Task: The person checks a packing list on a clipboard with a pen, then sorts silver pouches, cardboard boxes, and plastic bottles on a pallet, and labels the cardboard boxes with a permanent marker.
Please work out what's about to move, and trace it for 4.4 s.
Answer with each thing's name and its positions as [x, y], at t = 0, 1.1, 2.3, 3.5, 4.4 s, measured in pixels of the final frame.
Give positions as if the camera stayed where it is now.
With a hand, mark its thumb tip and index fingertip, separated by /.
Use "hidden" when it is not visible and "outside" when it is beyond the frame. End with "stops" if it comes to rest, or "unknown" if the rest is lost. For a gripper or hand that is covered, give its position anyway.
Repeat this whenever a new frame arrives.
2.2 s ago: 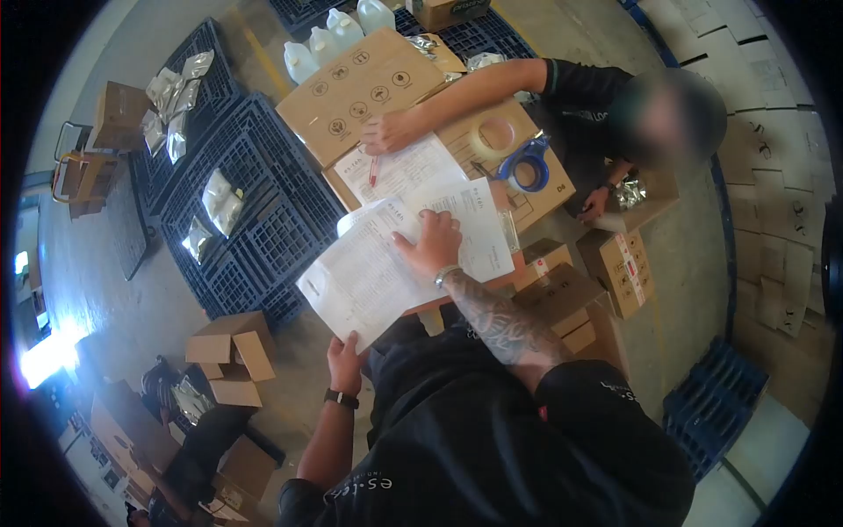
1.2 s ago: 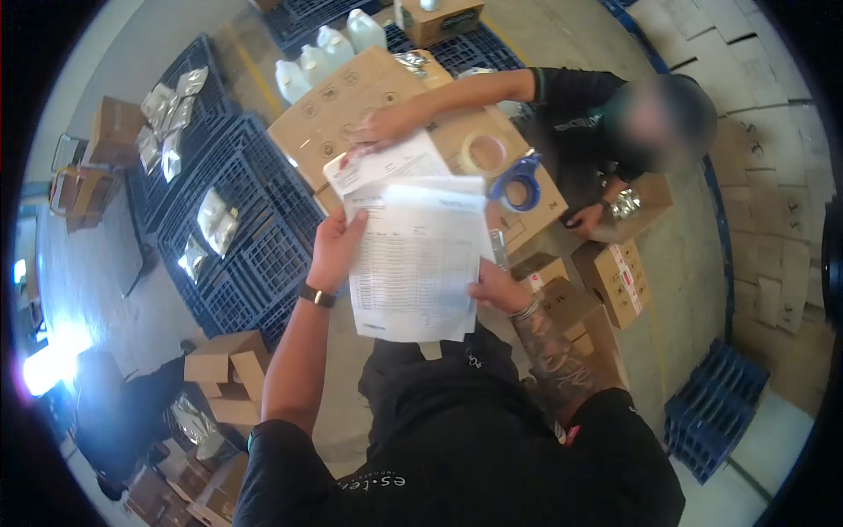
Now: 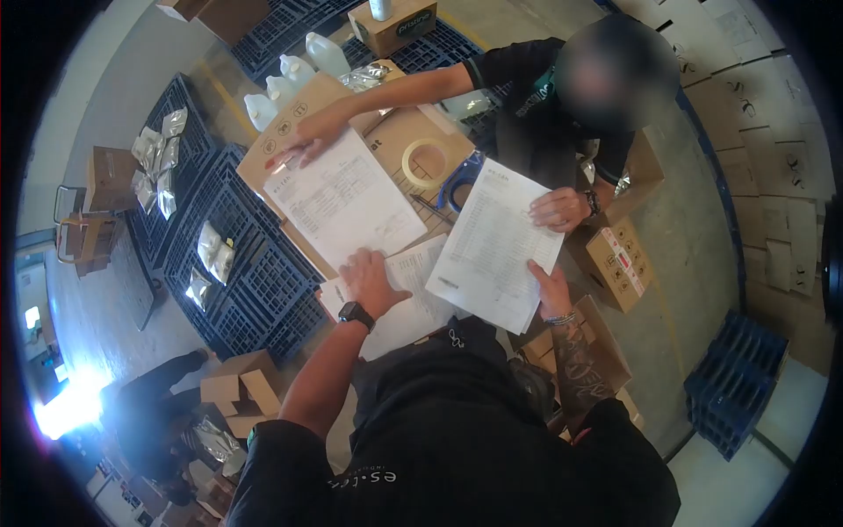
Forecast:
orange clipboard: [398, 296] [398, 296] [398, 296] [369, 278] [371, 282]
stack of packing lists with short table: [395, 292] [345, 270] [333, 300] [381, 283] [365, 274]
packing list sheets with long table: [498, 246] [551, 184] stops
left hand: [402, 294]/[376, 257] [355, 291]/[315, 280] [317, 305]/[301, 283] [330, 247]/[315, 229] [330, 242]/[331, 225]
right hand: [532, 261]/[528, 252] [396, 266]/[411, 241] [402, 284]/[404, 275] [411, 262]/[413, 238] [385, 244]/[381, 215]

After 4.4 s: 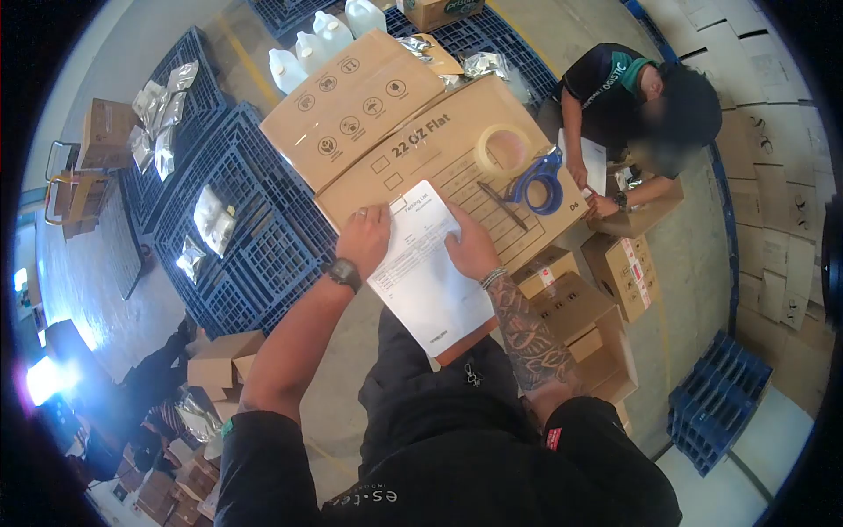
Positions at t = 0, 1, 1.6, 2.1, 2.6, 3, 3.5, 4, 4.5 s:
orange clipboard: [424, 277] [420, 259] [430, 263] [382, 312] [286, 438] [263, 472] [261, 480] [250, 494] [244, 502]
stack of packing lists with short table: [424, 269] [416, 254] [425, 259] [376, 307] [281, 434] [257, 468] [256, 478] [245, 492] [240, 500]
black pen: [502, 206] [491, 206] [491, 264] [510, 267] [379, 453] [391, 524] outside outside outside
left hand: [381, 226]/[383, 206] [362, 287]/[359, 295] [407, 281]/[409, 272] [345, 342]/[353, 325] [256, 472]/[255, 449] [253, 507]/[237, 479] [280, 526]/[268, 500] outside/[265, 515] outside/[262, 526]
right hand: [450, 236]/[448, 203] [503, 222]/[502, 203] [485, 270]/[486, 253] [505, 264]/[500, 264] [328, 459]/[320, 432] outside/[334, 513] outside outside outside

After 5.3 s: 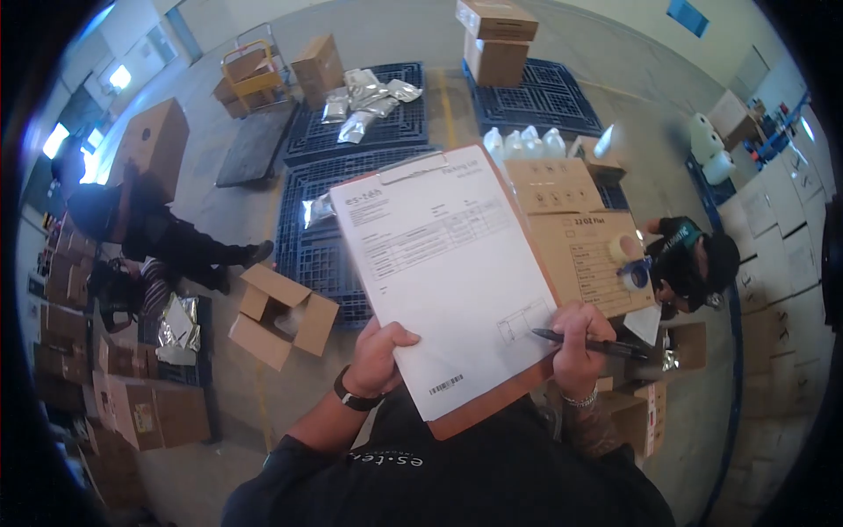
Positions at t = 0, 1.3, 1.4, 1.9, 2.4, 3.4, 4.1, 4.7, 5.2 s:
orange clipboard: [450, 286] [430, 281] [437, 274] [446, 266] [491, 276] [387, 287] [360, 299] [364, 308] [365, 298]
stack of packing lists with short table: [447, 281] [426, 274] [433, 268] [444, 259] [493, 268] [385, 282] [357, 296] [361, 306] [361, 295]
black pen: [590, 344] [556, 361] [553, 365] [549, 383] [549, 383] [535, 313] [506, 278] [490, 259] [488, 260]
left hand: [408, 335]/[422, 295] [388, 323]/[399, 292] [402, 319]/[414, 287] [404, 297]/[415, 272] [455, 278]/[467, 273] [389, 311]/[394, 291] [376, 322]/[368, 295] [376, 330]/[377, 314] [363, 336]/[358, 315]
right hand: [568, 313]/[562, 335] [526, 335]/[530, 346] [524, 340]/[531, 350] [529, 359]/[537, 371] [539, 368]/[543, 382] [501, 301]/[509, 312] [476, 266]/[484, 280] [452, 260]/[460, 263] [450, 271]/[450, 272]

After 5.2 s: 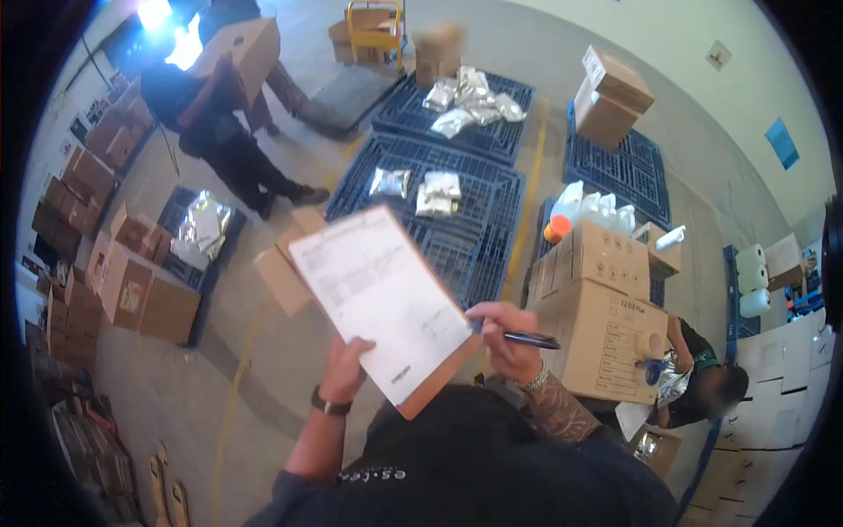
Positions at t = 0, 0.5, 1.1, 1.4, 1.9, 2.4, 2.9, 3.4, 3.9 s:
orange clipboard: [385, 308] [410, 304] [430, 328] [418, 305] [384, 328] stops
stack of packing lists with short table: [382, 303] [409, 295] [428, 331] [418, 305] [382, 322] [379, 322] stops
black pen: [514, 335] [435, 378] [646, 170] [515, 408] hidden hidden hidden hidden hidden
left hand: [366, 342]/[371, 319] [386, 340]/[389, 309] [381, 346]/[391, 314] [365, 341]/[376, 312] [335, 378]/[350, 336] [367, 386]/[365, 338] stops
right hand: [474, 328]/[474, 328] [415, 387]/[412, 357] [566, 148]/[571, 117] [504, 437]/[481, 415] [465, 117]/[471, 85] [461, 100]/[460, 72] [450, 98]/[455, 68] stops

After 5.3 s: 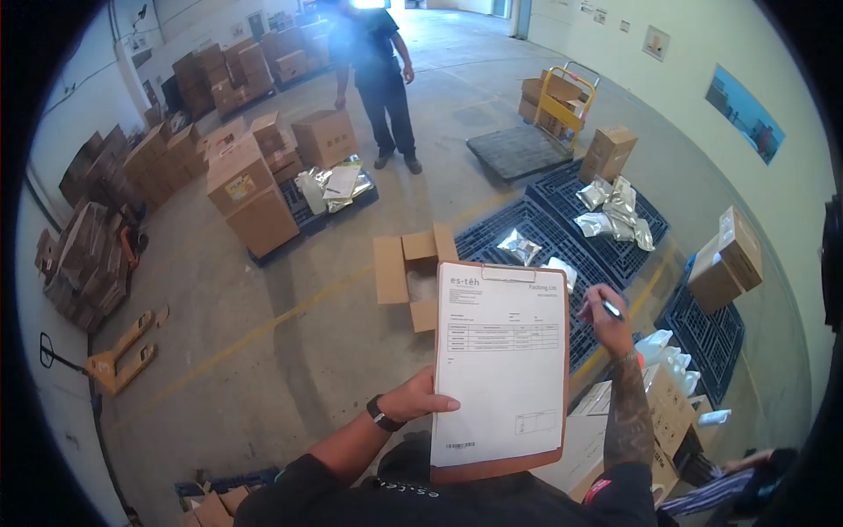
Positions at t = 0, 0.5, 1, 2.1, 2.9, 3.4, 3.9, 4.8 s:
orange clipboard: [501, 370] [514, 368] [558, 373] [571, 388] [567, 380] [559, 377] [502, 324] [588, 283]
stack of packing lists with short table: [501, 365] [515, 363] [559, 368] [573, 384] [568, 376] [560, 372] [503, 318] [588, 279]
black pen: [606, 306] [596, 401] [632, 427] [628, 451] [629, 455] [640, 451] [633, 452] [695, 342]
left hand: [457, 404]/[475, 367] [437, 399]/[482, 370] [458, 369]/[483, 347] [503, 373]/[524, 355] unknown
right hand: [591, 291]/[583, 299] [574, 383]/[565, 367] [617, 404]/[609, 388] [616, 425]/[610, 411] [617, 429]/[613, 415] [657, 438]/[644, 418] [633, 427]/[628, 414] [715, 348]/[723, 323]

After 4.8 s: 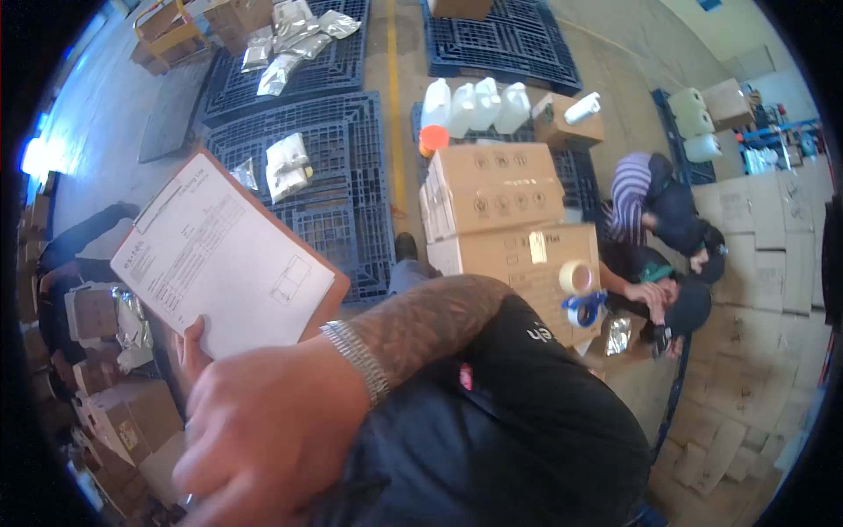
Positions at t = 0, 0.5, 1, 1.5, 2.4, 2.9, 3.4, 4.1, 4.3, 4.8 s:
orange clipboard: [227, 263] [231, 161] [230, 104] [211, 127] [247, 10] outside outside outside outside [165, 6]
stack of packing lists with short table: [221, 261] [225, 159] [227, 104] [209, 128] [245, 9] outside outside outside outside [163, 6]
black pen: [397, 186] [403, 75] [303, 61] [342, 34] outside outside outside outside outside outside
silver foil pouch: [278, 75] [278, 75] [278, 75] [282, 79] [400, 44] [457, 14] stops
left hand: [203, 321]/[203, 305] [203, 177]/[206, 173] [208, 116]/[211, 119] [187, 120]/[191, 132] [223, 6]/[229, 15] outside outside [157, 7]/[158, 7] [154, 7]/[155, 8] [152, 20]/[153, 23]
right hand: [273, 526]/outside [380, 70]/[389, 80] [292, 66]/[297, 73] [276, 92]/[278, 95] outside/[401, 1] outside/[384, 0] outside outside outside outside

